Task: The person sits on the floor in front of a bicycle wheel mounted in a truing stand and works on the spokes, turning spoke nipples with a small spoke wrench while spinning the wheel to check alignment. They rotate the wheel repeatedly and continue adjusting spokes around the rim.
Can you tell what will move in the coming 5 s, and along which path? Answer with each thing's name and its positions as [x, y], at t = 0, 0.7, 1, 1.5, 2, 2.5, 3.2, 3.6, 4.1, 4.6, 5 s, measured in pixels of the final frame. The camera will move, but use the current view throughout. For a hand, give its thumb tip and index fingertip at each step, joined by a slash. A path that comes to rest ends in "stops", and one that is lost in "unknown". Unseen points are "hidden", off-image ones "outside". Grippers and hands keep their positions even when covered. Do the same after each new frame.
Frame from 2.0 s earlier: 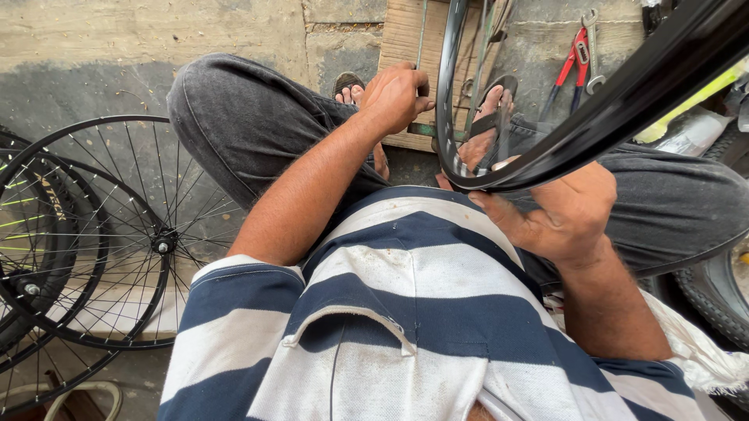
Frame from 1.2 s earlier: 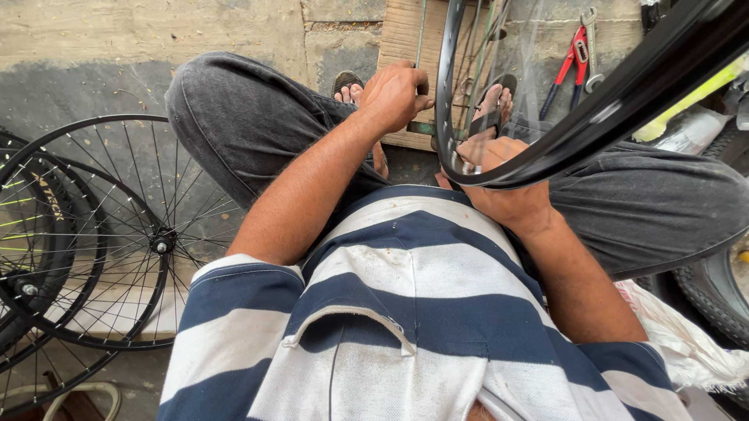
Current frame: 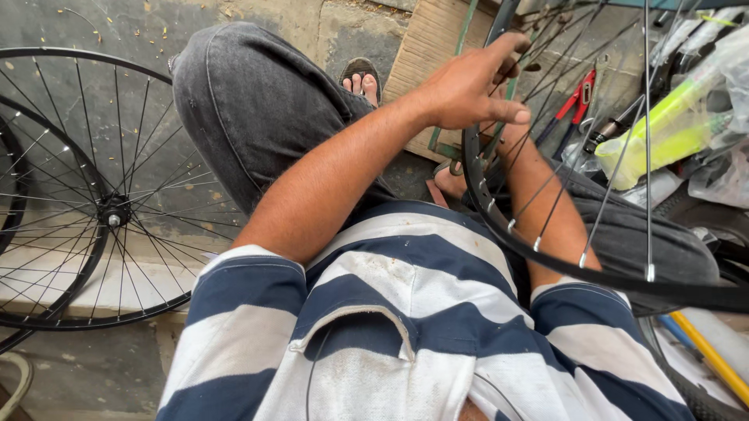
black spoked bicycle wheel: [620, 129] [617, 141] [619, 142] [620, 140] [618, 137] [616, 137] [582, 128] [547, 120] [545, 127] [565, 124] [581, 114]
small round metal spoke wrench: hidden [536, 117] [516, 144] [493, 142] [491, 141] [488, 138] [477, 130] [482, 118] [458, 127] [468, 123] [473, 118]
left hand: [522, 118]/[524, 39] [518, 116]/[523, 105] [520, 117]/[525, 107] [522, 114]/[526, 106] [522, 114]/[526, 104] [519, 107]/[524, 98] [514, 103]/[513, 28] [497, 107]/[498, 32] [497, 115]/[499, 43] [503, 110]/[511, 42] [509, 105]/[515, 29]
right hand: [468, 100]/[483, 91] [535, 115]/[532, 105] [508, 141]/[512, 127] [504, 143]/[496, 134] [483, 143]/[496, 139] [480, 143]/[483, 134] [481, 132]/[484, 115] [487, 112]/[490, 98] [463, 136]/[455, 115] [452, 130]/[460, 110] [478, 116]/[477, 102]

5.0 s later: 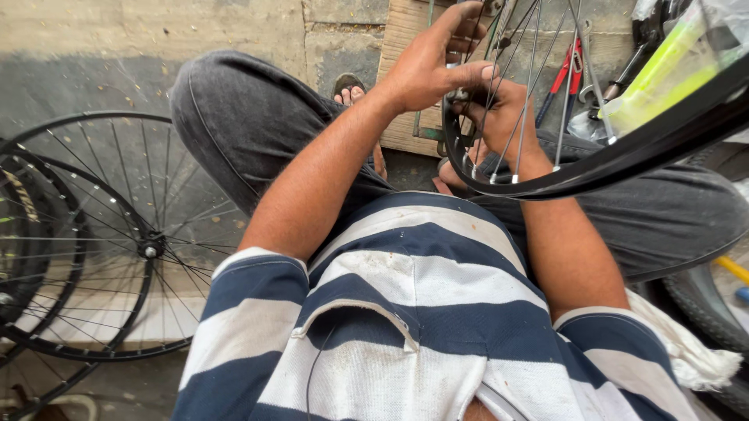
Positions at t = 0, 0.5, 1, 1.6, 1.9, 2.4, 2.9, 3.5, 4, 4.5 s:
black spoked bicycle wheel: [579, 76] [588, 67] [587, 65] [580, 76] [559, 84] [576, 90] [563, 86] stops
small round metal spoke wrench: [460, 98] [467, 111] [461, 122] [459, 122] [461, 110] [512, 64] [517, 63] hidden hidden hidden
left hand: [490, 75]/[481, 2] [494, 64]/outside [500, 70]/[487, 1] [483, 69]/[480, 2] [482, 40]/outside [480, 191]/[479, 172] [403, 157]/[398, 150] [402, 164]/[393, 151] outside [387, 62]/[394, 27]
right hand: [464, 94]/[461, 81] [468, 108]/[461, 93] [470, 123]/[451, 107] [444, 128]/[456, 110] [473, 118]/[469, 100] [511, 72]/[518, 58] [517, 68]/[524, 58] [467, 107]/[473, 94] outside outside

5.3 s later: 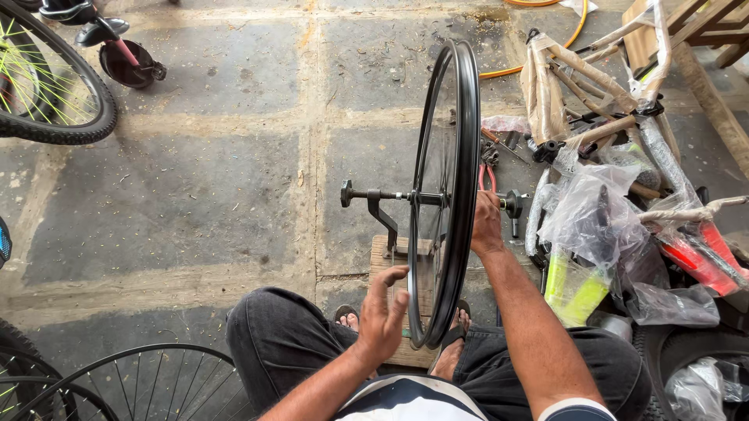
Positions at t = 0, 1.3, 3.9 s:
black spoked bicycle wheel: [442, 196] [443, 198] [493, 204]
dark green truing stand screw knob: [513, 203] [515, 206] [543, 191]
left hand: [404, 293]/[401, 270] [464, 312]/[431, 269] [392, 165]/[382, 164]
right hand: [460, 208]/[457, 203] [481, 176]/[493, 191] [513, 165]/[529, 157]

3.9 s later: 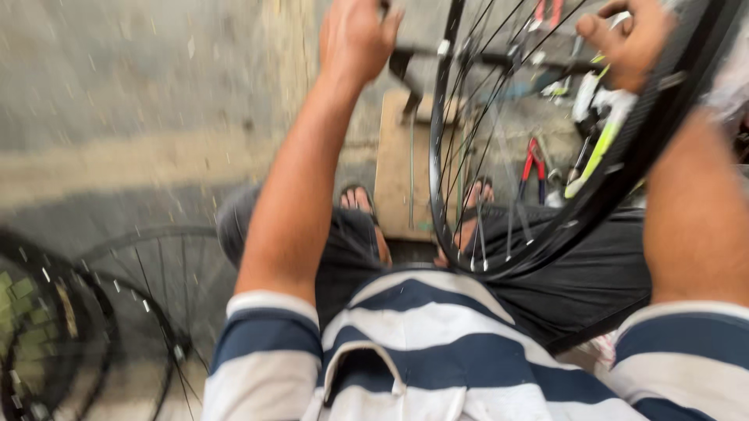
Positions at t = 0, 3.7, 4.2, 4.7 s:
black spoked bicycle wheel: [538, 76] outside outside outside
left hand: [402, 8]/[386, 6] outside unknown
right hand: [589, 16]/outside [652, 32]/[642, 9] [673, 37]/[649, 25] [627, 91]/[635, 66]

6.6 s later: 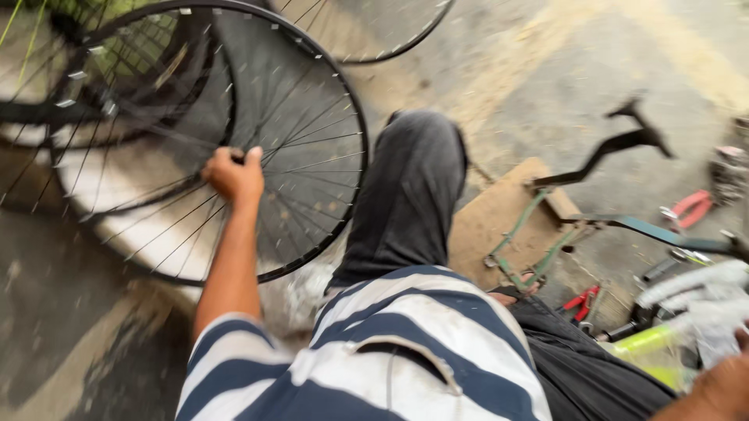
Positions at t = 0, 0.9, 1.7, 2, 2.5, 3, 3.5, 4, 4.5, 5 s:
black spoked bicycle wheel: [217, 150] outside [731, 280] [687, 260] [635, 303] [691, 249] [690, 235] [664, 218] [647, 210] [632, 198]
left hand: [258, 146]/[238, 152] outside [608, 154]/[653, 96] unknown

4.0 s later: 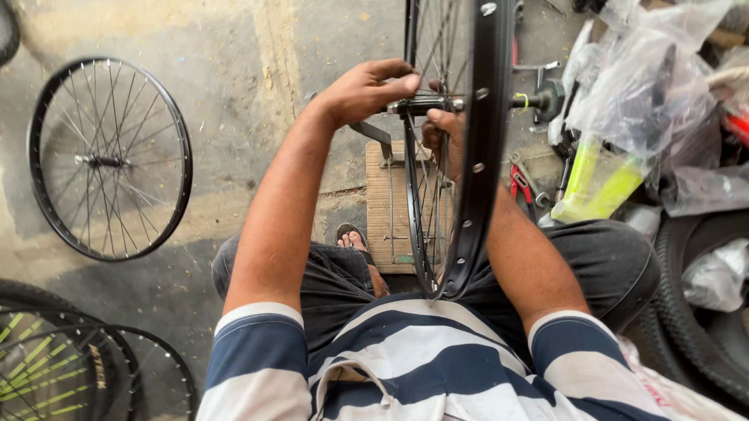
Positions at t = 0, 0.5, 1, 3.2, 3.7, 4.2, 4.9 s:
black spoked bicycle wheel: [451, 108] [443, 114] [420, 125] [461, 118] stops
left hand: [416, 92]/[416, 78] [414, 120]/[408, 89] [410, 121]/[415, 76] unknown
right hand: [434, 117]/[434, 89] [448, 118]/[434, 118] [548, 119]/[546, 73] unknown

